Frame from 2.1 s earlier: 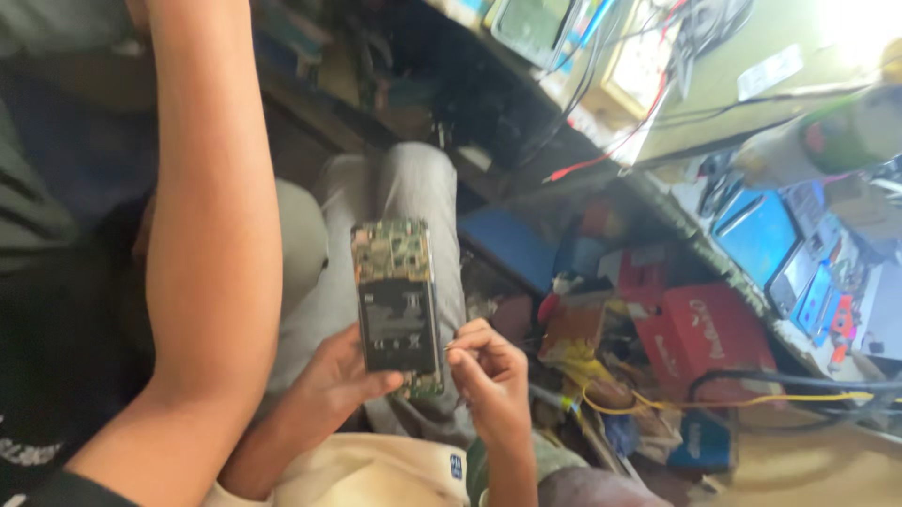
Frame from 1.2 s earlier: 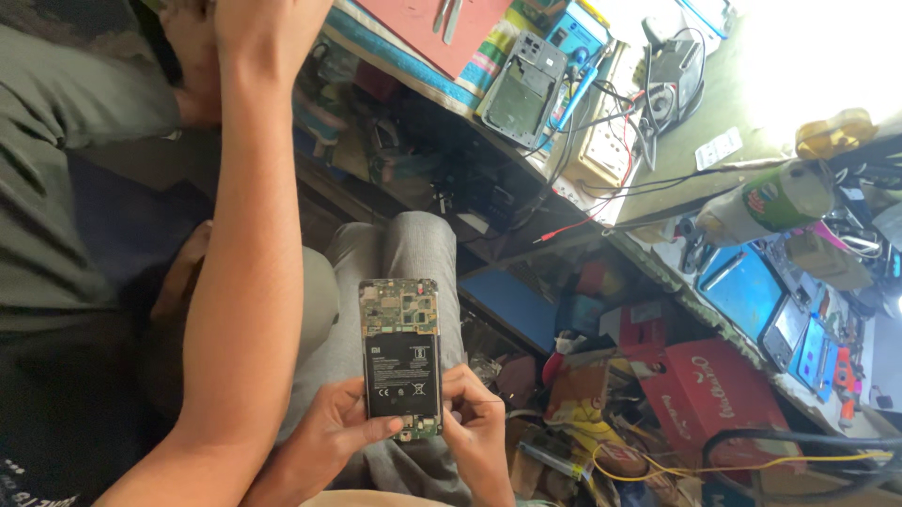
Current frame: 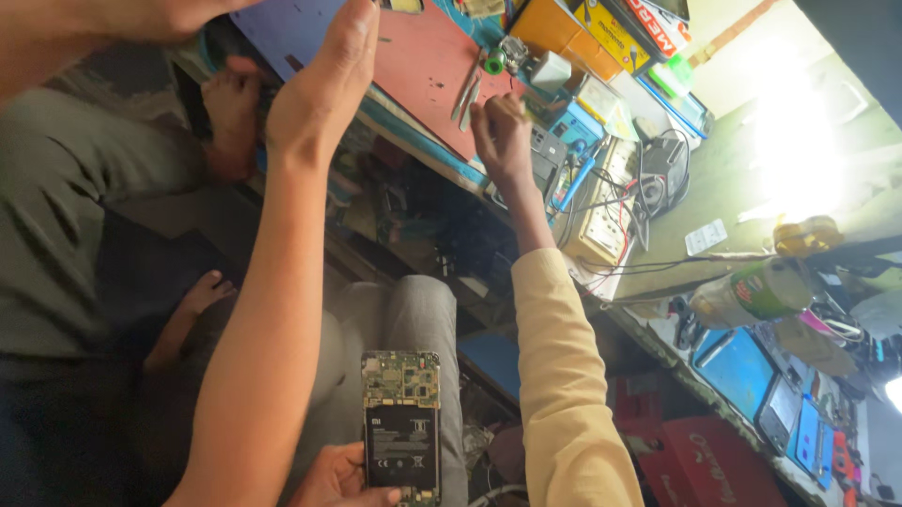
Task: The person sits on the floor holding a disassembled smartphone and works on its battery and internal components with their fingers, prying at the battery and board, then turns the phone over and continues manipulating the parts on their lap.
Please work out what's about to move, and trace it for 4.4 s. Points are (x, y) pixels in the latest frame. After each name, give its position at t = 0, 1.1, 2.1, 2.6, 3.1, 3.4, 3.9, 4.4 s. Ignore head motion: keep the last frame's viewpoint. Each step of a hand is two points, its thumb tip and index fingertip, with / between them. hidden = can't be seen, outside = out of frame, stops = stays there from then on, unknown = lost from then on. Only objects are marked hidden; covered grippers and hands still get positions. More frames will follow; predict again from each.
disassembled smartphone with exposed battery: (402, 427) (359, 414) (382, 397) (387, 392) (395, 402) (386, 407) (384, 411) (387, 416)
thin antenna cable: hidden hidden hidden hidden outside (508, 498) (515, 469) (520, 488)
left hand: (400, 493)/(416, 450) (364, 505)/(374, 469) (383, 494)/(333, 376) (393, 495)/(377, 393) outside/(423, 498) outside/(428, 497) outside/(426, 492) outside
right hand: (464, 84)/(482, 111) (416, 465)/(416, 455) (510, 420)/(516, 408) (508, 463)/(508, 452) outside (498, 496)/(475, 483) (477, 480)/(464, 482) (538, 505)/(515, 488)

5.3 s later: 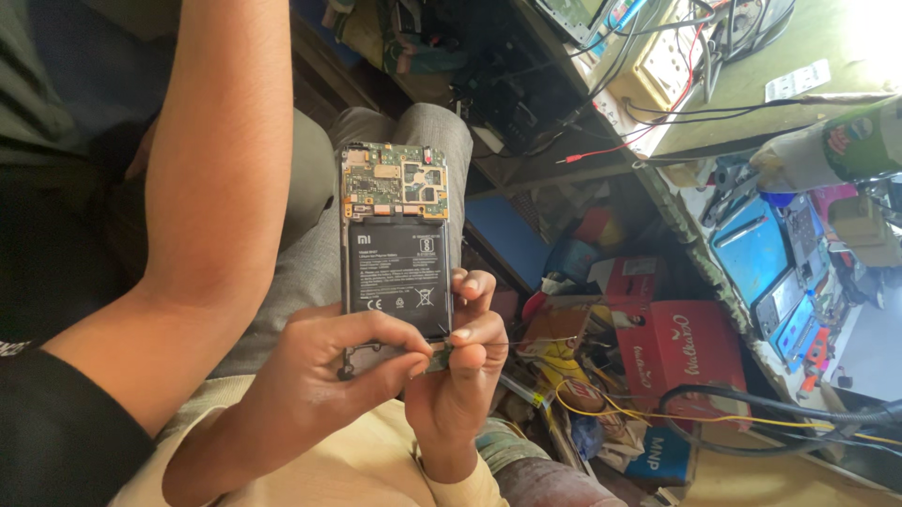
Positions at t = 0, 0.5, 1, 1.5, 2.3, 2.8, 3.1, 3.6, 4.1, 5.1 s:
disassembled smartphone with exposed battery: (396, 253) (393, 259) (403, 260) (391, 251) (396, 262) (392, 263) (362, 256) (292, 229) (294, 231) (360, 239)
left hand: (417, 371)/(419, 355) (410, 366)/(411, 355) (417, 375)/(420, 358) (413, 371)/(422, 338) (429, 391)/(433, 369) (415, 393)/(418, 375) (392, 382)/(394, 366) (343, 355)/(343, 337) (337, 350)/(339, 335) (384, 342)/(386, 328)
right hand: (480, 368)/(459, 355) (507, 385)/(513, 360) (436, 380)/(444, 359) (443, 366)/(457, 360) (448, 382)/(459, 383) (434, 387)/(446, 380) (443, 400)/(491, 368) (488, 413)/(499, 385) (495, 422)/(488, 405) (407, 361)/(427, 341)

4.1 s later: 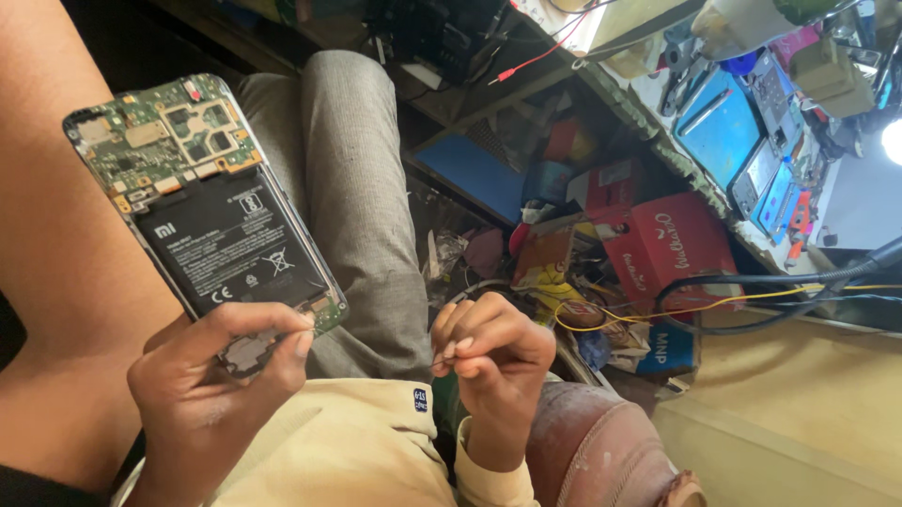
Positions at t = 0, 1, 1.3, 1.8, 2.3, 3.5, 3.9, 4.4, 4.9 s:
disassembled smartphone with exposed battery: (210, 225) (289, 216) (294, 211) (277, 192) (276, 162) (357, 208) (394, 222) (336, 199) (360, 203)
left hand: (298, 336)/(294, 321) (351, 314)/(348, 300) (353, 309)/(352, 298) (329, 302)/(237, 211) (331, 303)/(153, 173) (346, 301)/(257, 230) (348, 316)/(252, 240) (342, 313)/(210, 204) (354, 317)/(231, 213)
right hand: (472, 367)/(465, 352) (373, 329)/(385, 305) (373, 311)/(376, 295) (387, 295)/(387, 293) (388, 289)/(391, 294) (385, 272)/(399, 281) (390, 286)/(416, 294) (386, 301)/(405, 293) (396, 294)/(411, 291)

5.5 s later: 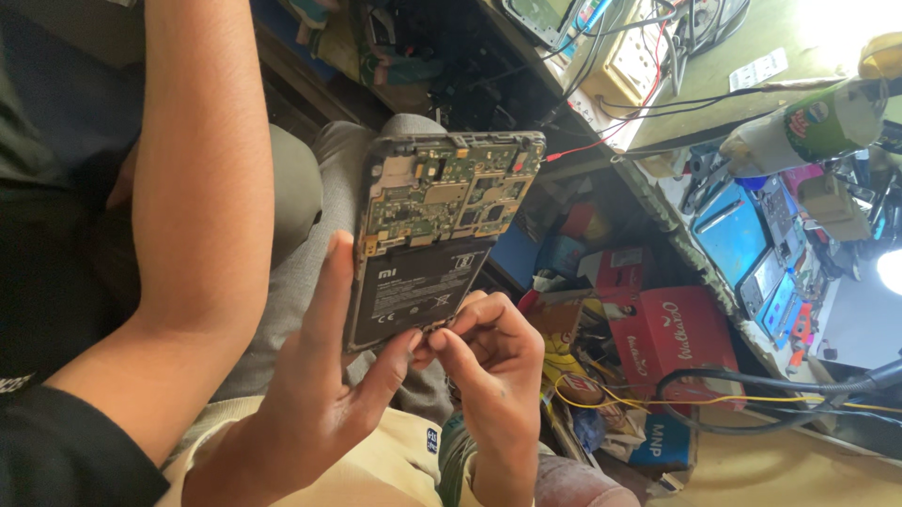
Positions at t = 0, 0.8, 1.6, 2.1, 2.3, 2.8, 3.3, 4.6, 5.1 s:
disassembled smartphone with exposed battery: (434, 248) (459, 270) (421, 238) (418, 239) (431, 247) (444, 246) (456, 245) (426, 217) (425, 212)
left hand: (406, 346)/(337, 238) (409, 350)/(367, 261) (405, 345)/(326, 232) (404, 350)/(319, 239) (410, 351)/(331, 250) (419, 350)/(346, 249) (423, 351)/(354, 251) (422, 342)/(342, 211) (410, 334)/(344, 201)
right hand: (438, 333)/(454, 332) (438, 335)/(450, 336) (448, 353)/(447, 338) (455, 342)/(453, 338) (457, 338)/(455, 337) (457, 335)/(456, 334) (460, 332)/(459, 337) (468, 348)/(475, 341) (533, 357)/(527, 347)

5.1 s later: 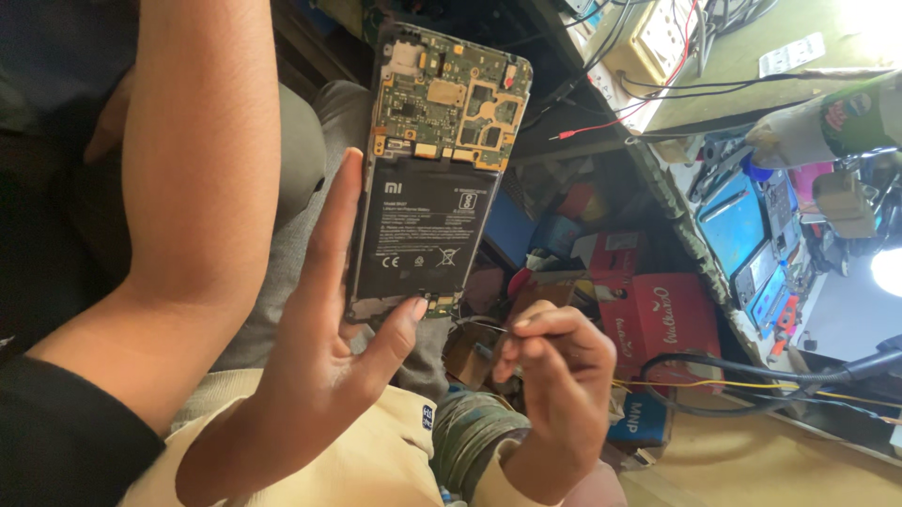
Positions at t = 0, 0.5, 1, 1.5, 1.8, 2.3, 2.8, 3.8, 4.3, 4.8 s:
disassembled smartphone with exposed battery: (435, 180) (431, 194) (444, 205) (452, 208) (457, 214) (470, 226) (483, 232) (493, 245) (476, 243) (490, 243)
thin antenna cable: (486, 325) (484, 295) (482, 254) (489, 256) (493, 258) hidden hidden hidden hidden hidden
left hand: (412, 309)/(349, 162) (399, 312)/(354, 158) (401, 316)/(372, 171) (400, 317)/(382, 181) (401, 317)/(386, 181) (394, 315)/(398, 208) (397, 314)/(414, 212) (385, 319)/(420, 234) (390, 326)/(405, 220) (395, 324)/(420, 226)
right hand: (532, 338)/(527, 327) (546, 262)/(537, 240) (516, 216)/(537, 208) (521, 218)/(537, 209) (536, 220)/(542, 213) (533, 231)/(560, 221) (540, 242)/(595, 227) (542, 253)/(599, 243) (542, 273)/(561, 251) (536, 256)/(557, 251)

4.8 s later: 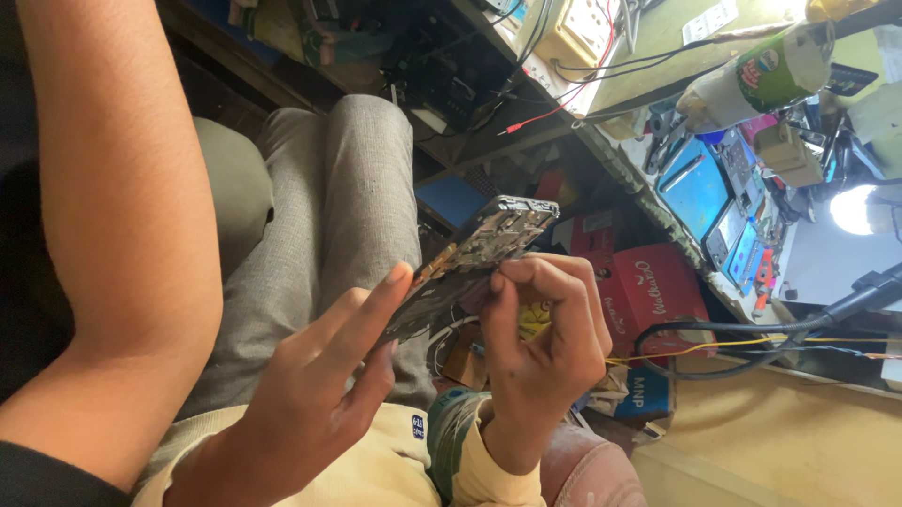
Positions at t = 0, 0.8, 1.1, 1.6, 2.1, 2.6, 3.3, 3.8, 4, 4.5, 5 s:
disassembled smartphone with exposed battery: (461, 268) (473, 267) (475, 268) (454, 266) (438, 264) (424, 244) (417, 254) (365, 225) (362, 231) (367, 230) (404, 245)
left hand: (390, 348)/(397, 265) (395, 345)/(415, 275) (396, 346)/(414, 277) (396, 351)/(392, 254) (393, 349)/(375, 244) (394, 347)/(356, 221) (394, 339)/(375, 255) (382, 324)/(349, 237) (382, 328)/(352, 235) (372, 328)/(361, 225) (387, 335)/(366, 264)
right hand: (503, 271)/(518, 266) (505, 267)/(525, 265) (506, 266)/(535, 273) (510, 263)/(533, 263) (503, 264)/(512, 259) (481, 261)/(497, 244) (449, 270)/(481, 252) (421, 334)/(430, 300) (407, 348)/(426, 319) (396, 353)/(427, 319) (408, 328)/(412, 306)

